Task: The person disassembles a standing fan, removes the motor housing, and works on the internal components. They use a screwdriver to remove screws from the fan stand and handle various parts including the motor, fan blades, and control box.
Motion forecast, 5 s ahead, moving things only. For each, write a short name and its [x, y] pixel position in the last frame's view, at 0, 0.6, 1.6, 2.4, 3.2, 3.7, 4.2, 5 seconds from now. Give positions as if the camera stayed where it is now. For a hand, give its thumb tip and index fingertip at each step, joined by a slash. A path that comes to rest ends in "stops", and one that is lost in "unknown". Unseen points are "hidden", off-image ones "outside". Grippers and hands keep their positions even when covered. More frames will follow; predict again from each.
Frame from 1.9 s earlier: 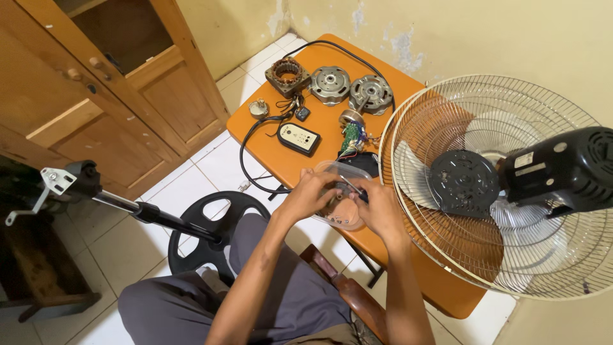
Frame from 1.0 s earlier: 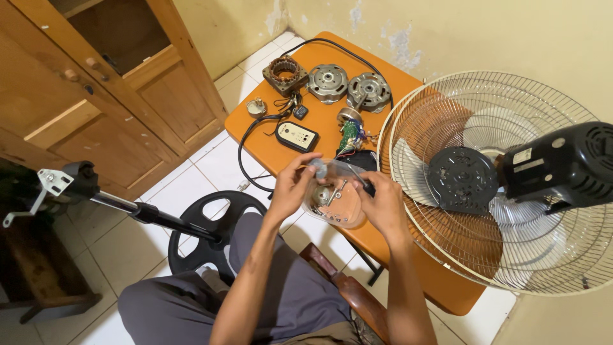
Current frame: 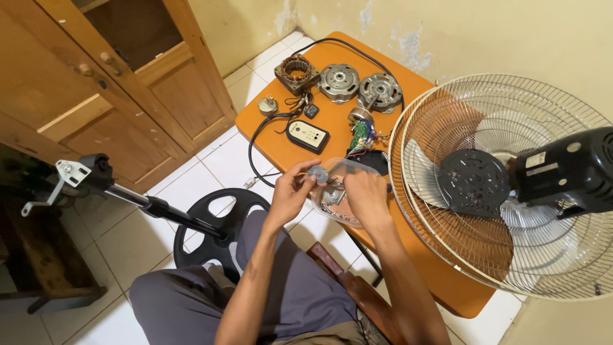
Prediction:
black-handled screwdriver: hidden hidden [267, 193] [159, 213] [150, 218] [145, 227] [140, 231] [133, 231]
round grey metal plate: [318, 174] [314, 170] [192, 196] [121, 224] [115, 227] [100, 229] [91, 237] [101, 235]
long silver bolt: hidden hidden [244, 179] [134, 198] [130, 206] [111, 228] [103, 237] [86, 237]
left hand: [315, 176]/[319, 161] [313, 178]/[313, 157] [196, 194]/[205, 195] [115, 223]/[124, 219] [123, 237]/[98, 215] [98, 241]/[92, 219] [84, 249]/[87, 231] [91, 256]/[91, 240]
right hand: [355, 185]/[354, 187] [351, 190]/[345, 188] [252, 194]/[241, 185] [130, 220]/[133, 212] [129, 225]/[132, 222] [116, 239]/[113, 224] [112, 240]/[110, 231] [104, 238]/[121, 232]

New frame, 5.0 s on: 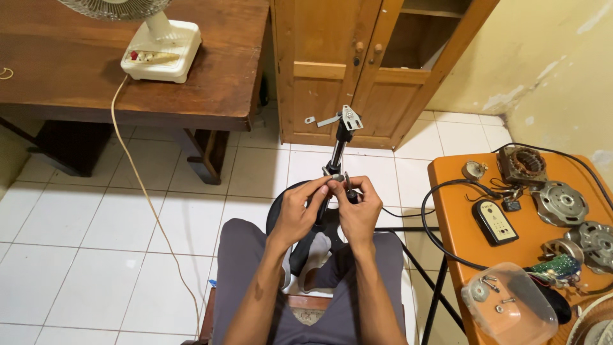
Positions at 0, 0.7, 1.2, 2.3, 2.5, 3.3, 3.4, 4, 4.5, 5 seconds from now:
black-handled screwdriver: [351, 193] [348, 196] [369, 194] [404, 181] [401, 183] [387, 183] [383, 181] [370, 177] [369, 171] [373, 169]
round grey metal plate: [335, 179] [331, 176] [357, 173] [385, 170] [383, 168] [368, 167] [365, 164] [354, 159] [354, 152] [354, 151]
long silver bolt: [327, 172] [322, 171] [348, 166] [381, 159] [379, 158] [361, 159] [360, 157] [354, 154] stops
black fan stand with metal bracket: [333, 167] [333, 167] [333, 167] [337, 170] [334, 174] [332, 178] stops
left hand: [325, 189]/[330, 178] [321, 184]/[327, 171] [347, 183]/[350, 173] [357, 123]/[362, 104] [353, 129]/[356, 115] [344, 155]/[361, 130] [344, 154]/[360, 130] [339, 158]/[358, 131] [349, 164]/[359, 131] [344, 160]/[358, 131]
right hand: [332, 181]/[341, 186] [330, 184]/[339, 169] [356, 182]/[360, 178] [390, 175]/[384, 171] [387, 172]/[383, 169] [370, 169]/[374, 166] [368, 169]/[370, 166] [355, 163]/[361, 162] [356, 158]/[360, 158] [360, 157]/[365, 154]

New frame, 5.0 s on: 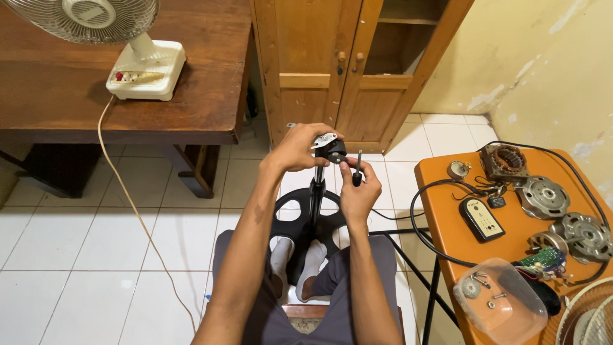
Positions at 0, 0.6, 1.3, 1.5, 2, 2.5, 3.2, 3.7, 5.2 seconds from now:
black-handled screwdriver: [357, 174] [359, 172] [359, 168] [359, 167] [361, 169] [366, 180] [364, 193] [373, 192] [367, 199]
round grey metal plate: [337, 157] [338, 159] [338, 156] [338, 158] [343, 165] [345, 173] [346, 178] [352, 178] [339, 183]
long silver bolt: [338, 157] [339, 159] [339, 156] [339, 158] [338, 161] [346, 174] [341, 179] [326, 175] [321, 173]
left hand: [328, 166]/[340, 138] [326, 167]/[341, 136] [326, 167]/[338, 136] [326, 167]/[338, 136] [328, 164]/[341, 120] [338, 184]/[342, 164] [339, 184]/[337, 178] [329, 180]/[332, 169] [314, 172]/[326, 166]
right hand: [343, 163]/[348, 160] [344, 165]/[346, 165] [347, 160]/[347, 159] [347, 159]/[347, 159] [350, 163]/[350, 163] [355, 173]/[350, 171] [354, 181]/[356, 181] [361, 182]/[360, 182] [352, 186]/[350, 187]

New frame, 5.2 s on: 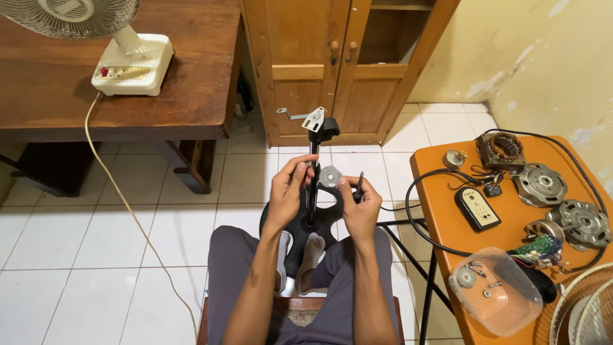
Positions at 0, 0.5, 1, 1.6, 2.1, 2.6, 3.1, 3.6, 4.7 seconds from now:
black-handled screwdriver: [358, 192] [356, 193] [357, 195] [352, 189] [362, 167] [358, 157] [355, 160] [353, 161] [350, 155]
round grey metal plate: [329, 176] [329, 178] [331, 175] [328, 173] [338, 156] [337, 146] [333, 148] [332, 150] [329, 140]
long silver bolt: [310, 167] [323, 178] hidden hidden [335, 148] [334, 138] stops
left hand: [304, 166]/[316, 159] [322, 178]/[323, 167] [328, 183]/[331, 172] [325, 177]/[327, 169] [311, 140]/[312, 124] [317, 113]/[326, 108] [318, 112]/[327, 115] [316, 114]/[321, 116] [321, 147]/[324, 123]
right hand: [342, 179]/[341, 179] [340, 181]/[338, 183] [341, 181]/[339, 180] [337, 176]/[338, 173] [344, 158]/[345, 156] [342, 147]/[341, 146] [337, 150]/[338, 148] [337, 152]/[337, 150] [334, 146]/[336, 145]

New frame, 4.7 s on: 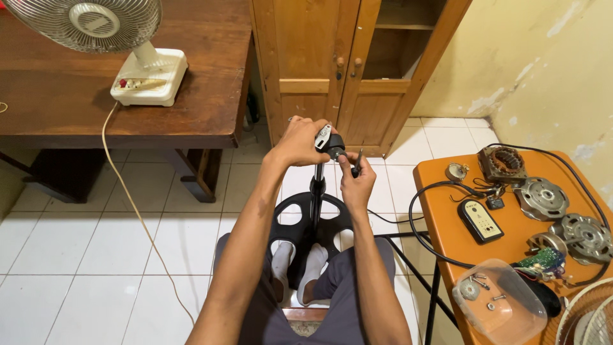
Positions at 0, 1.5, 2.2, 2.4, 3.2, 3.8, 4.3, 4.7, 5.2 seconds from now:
black-handled screwdriver: [356, 167] [365, 163] [355, 170] [358, 172] [362, 170] [375, 179] [365, 180] stops
round grey metal plate: [336, 152] [339, 150] [340, 156] [340, 158] [342, 164] [361, 175] [348, 173] stops
long silver bolt: [337, 152] [340, 150] [341, 156] [341, 158] [341, 159] [355, 165] [343, 164] stops
right hand: [341, 157]/[343, 157] [349, 153]/[350, 150] [336, 159]/[343, 157] [339, 164]/[343, 161] [346, 166]/[347, 163] [363, 176]/[363, 174] [351, 174]/[350, 169] stops

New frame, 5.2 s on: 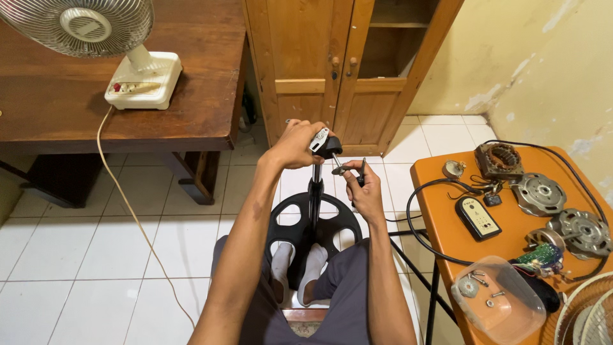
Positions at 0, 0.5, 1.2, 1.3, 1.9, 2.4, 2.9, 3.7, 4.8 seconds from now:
black-handled screwdriver: [361, 177] [359, 178] [362, 177] [363, 177] [353, 174] [349, 165] [353, 159] [352, 163] [350, 165]
round grey metal plate: [341, 171] [339, 173] [343, 169] [342, 168] [332, 160] [331, 153] stops
left hand: [321, 165]/[329, 139] [321, 164]/[329, 139] [321, 165]/[328, 137] [320, 164]/[327, 138] [319, 169]/[328, 141] [327, 161]/[327, 139] [324, 159]/[326, 136] [331, 161]/[323, 138] [334, 156]/[317, 141]
right hand: [344, 172]/[345, 167] [341, 174]/[342, 172] [346, 170]/[346, 167] [346, 169]/[347, 166] [337, 165]/[339, 162] [332, 156]/[346, 142] [339, 152]/[340, 138] [336, 149]/[338, 142] [336, 157]/[334, 157]

